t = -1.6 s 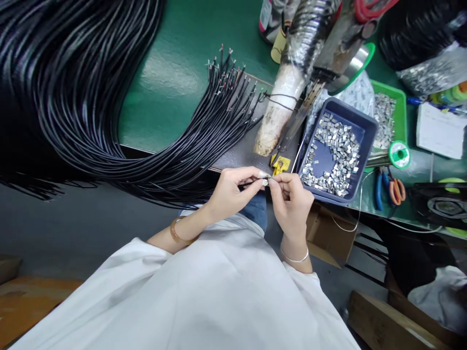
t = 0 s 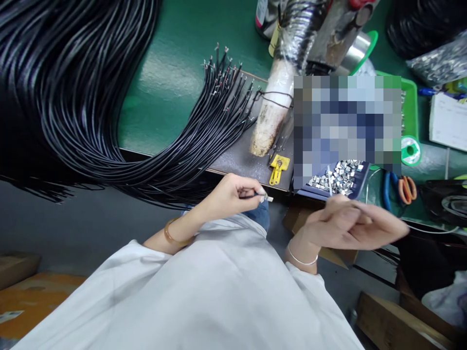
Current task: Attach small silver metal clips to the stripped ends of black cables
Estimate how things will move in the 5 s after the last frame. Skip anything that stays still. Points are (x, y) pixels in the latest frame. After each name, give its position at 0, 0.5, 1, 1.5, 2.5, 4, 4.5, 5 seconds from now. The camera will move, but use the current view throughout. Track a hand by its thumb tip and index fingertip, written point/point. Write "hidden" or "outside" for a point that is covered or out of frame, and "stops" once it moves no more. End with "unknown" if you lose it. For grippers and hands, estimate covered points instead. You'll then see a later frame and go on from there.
black cable: hidden (234, 135) (168, 118) (255, 187) (254, 191) (249, 185) (246, 187) (247, 189)
small silver metal clip: hidden hidden hidden (310, 184) (274, 185) (271, 184) (267, 192) (269, 189)
left hand: (263, 200)/(264, 203) (226, 146)/(231, 138) (175, 138)/(171, 134) (276, 194)/(270, 193) (269, 189)/(271, 193) (269, 188)/(265, 193) (271, 189)/(263, 200) (273, 192)/(263, 199)
right hand: (352, 207)/(350, 206) (318, 163)/(318, 168) (318, 162)/(321, 168) (317, 173)/(325, 182) (275, 187)/(274, 189) (276, 187)/(275, 182) (283, 186)/(287, 184) (281, 186)/(280, 185)

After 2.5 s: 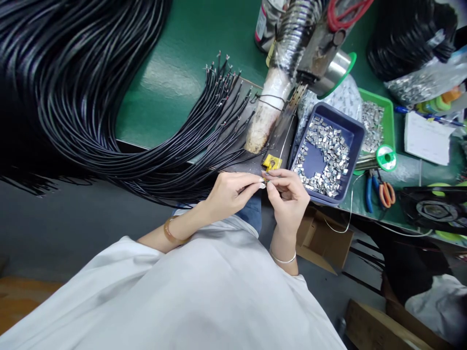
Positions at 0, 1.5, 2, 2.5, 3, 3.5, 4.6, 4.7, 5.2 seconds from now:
black cable: (247, 187) (243, 180) (240, 182) (241, 184) (241, 179) (242, 180) (240, 167) (241, 167) (242, 164)
small silver metal clip: (266, 182) (264, 180) (260, 186) (262, 185) (261, 180) (261, 181) (261, 171) (262, 171) (262, 165)
left hand: (262, 185)/(264, 190) (262, 184)/(258, 188) (263, 183)/(255, 195) (265, 187)/(256, 194) (267, 188)/(257, 189) (265, 185)/(255, 191) (262, 172)/(258, 175) (262, 172)/(259, 174) (262, 167)/(260, 169)
right hand: (267, 183)/(266, 186) (268, 184)/(267, 178) (275, 183)/(278, 180) (273, 183)/(272, 182) (264, 182)/(263, 177) (265, 185)/(261, 180) (265, 180)/(264, 181) (264, 179)/(264, 179) (265, 173)/(265, 173)

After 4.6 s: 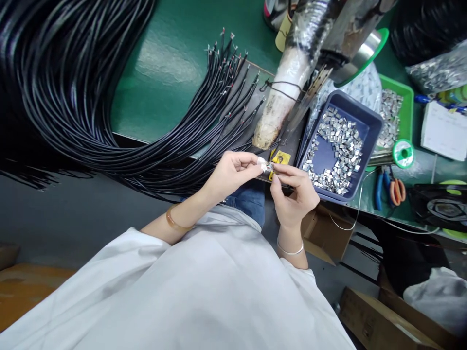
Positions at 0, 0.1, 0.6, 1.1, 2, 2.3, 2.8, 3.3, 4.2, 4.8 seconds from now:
black cable: (247, 164) (248, 164) (250, 161) (250, 165) (249, 163) (250, 169) (257, 179) (244, 176) (249, 163) (252, 197)
small silver metal clip: (270, 168) (271, 168) (271, 162) (271, 163) (271, 163) (273, 166) (276, 176) (270, 175) (272, 163) (268, 200)
left hand: (271, 170)/(266, 172) (271, 169)/(267, 171) (272, 165)/(269, 166) (268, 168)/(266, 171) (270, 166)/(266, 168) (269, 171)/(268, 174) (265, 183)/(276, 179) (262, 173)/(265, 176) (267, 164)/(269, 165) (258, 199)/(260, 202)
right hand: (273, 178)/(273, 180) (272, 177)/(273, 177) (274, 171)/(274, 170) (273, 170)/(273, 169) (272, 169)/(271, 170) (276, 171)/(277, 171) (281, 173)/(285, 175) (283, 177)/(286, 176) (273, 170)/(274, 171) (377, 214)/(374, 211)

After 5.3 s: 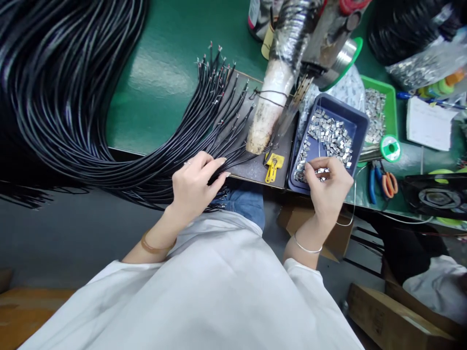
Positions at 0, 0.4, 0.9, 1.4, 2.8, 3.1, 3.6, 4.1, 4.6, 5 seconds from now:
black cable: hidden (212, 145) (197, 114) (246, 179) (245, 179) (244, 174) (244, 168) (246, 166) (247, 168) (246, 170)
small silver metal clip: hidden hidden hidden (298, 173) (266, 177) (265, 170) (265, 166) (265, 163) stops
left hand: (226, 171)/(226, 163) (211, 146)/(214, 144) (192, 153)/(196, 143) (262, 181)/(262, 182) (269, 182)/(261, 187) (265, 178)/(259, 180) (265, 171)/(263, 171) (263, 167)/(265, 169) (264, 169)/(261, 171) (263, 170)/(261, 172)
right hand: (308, 165)/(308, 170) (329, 159)/(330, 162) (320, 157)/(319, 161) (306, 175)/(311, 182) (272, 179)/(270, 178) (279, 183)/(276, 181) (268, 175)/(269, 177) stops

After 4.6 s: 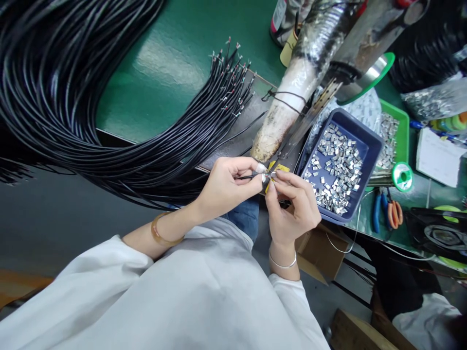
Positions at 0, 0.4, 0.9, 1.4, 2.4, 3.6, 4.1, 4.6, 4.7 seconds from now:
black cable: (247, 176) (246, 178) (245, 178) (246, 178) (246, 190) (246, 175) (246, 180) (245, 199) (240, 213)
small silver metal clip: (270, 175) (272, 175) (270, 177) (270, 176) (269, 187) (269, 177) (271, 179) (265, 205) (254, 218)
left hand: (266, 180)/(262, 181) (266, 181)/(262, 182) (264, 183)/(262, 184) (265, 182)/(264, 185) (264, 193)/(264, 198) (267, 177)/(266, 182) (266, 181)/(261, 187) (256, 208)/(251, 215) (248, 217)/(247, 223)
right hand: (270, 184)/(270, 185) (271, 185)/(271, 186) (270, 187)/(272, 190) (269, 184)/(270, 187) (268, 191)/(267, 192) (269, 186)/(272, 189) (272, 189)/(274, 193) (331, 235)/(310, 231) (376, 254)/(348, 244)

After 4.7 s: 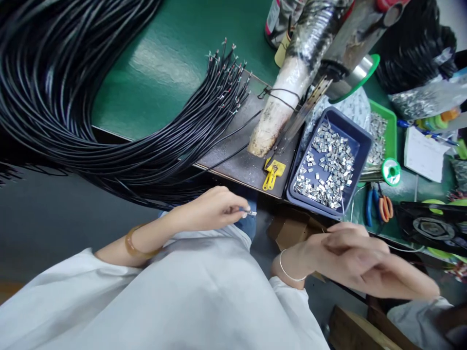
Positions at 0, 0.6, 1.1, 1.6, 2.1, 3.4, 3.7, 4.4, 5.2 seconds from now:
black cable: (233, 156) (244, 209) (232, 179) (243, 182) (244, 186) (238, 180) (239, 176) (244, 171) (244, 172)
small silver metal clip: hidden hidden (287, 186) (267, 180) (270, 186) (262, 184) (267, 179) (266, 171) (267, 171)
left hand: (247, 212)/(245, 219) (253, 215)/(253, 218) (256, 184)/(249, 184) (266, 187)/(259, 189) (266, 189)/(262, 192) (267, 186)/(259, 186) (264, 183)/(259, 184) (267, 174)/(264, 176) (262, 176)/(266, 177)
right hand: (367, 239)/(342, 232) (317, 176)/(318, 179) (296, 188)/(302, 196) (270, 185)/(269, 184) (281, 185)/(277, 188) (285, 193)/(282, 186) (275, 191)/(276, 191) (267, 183)/(269, 180) (267, 180)/(268, 178)

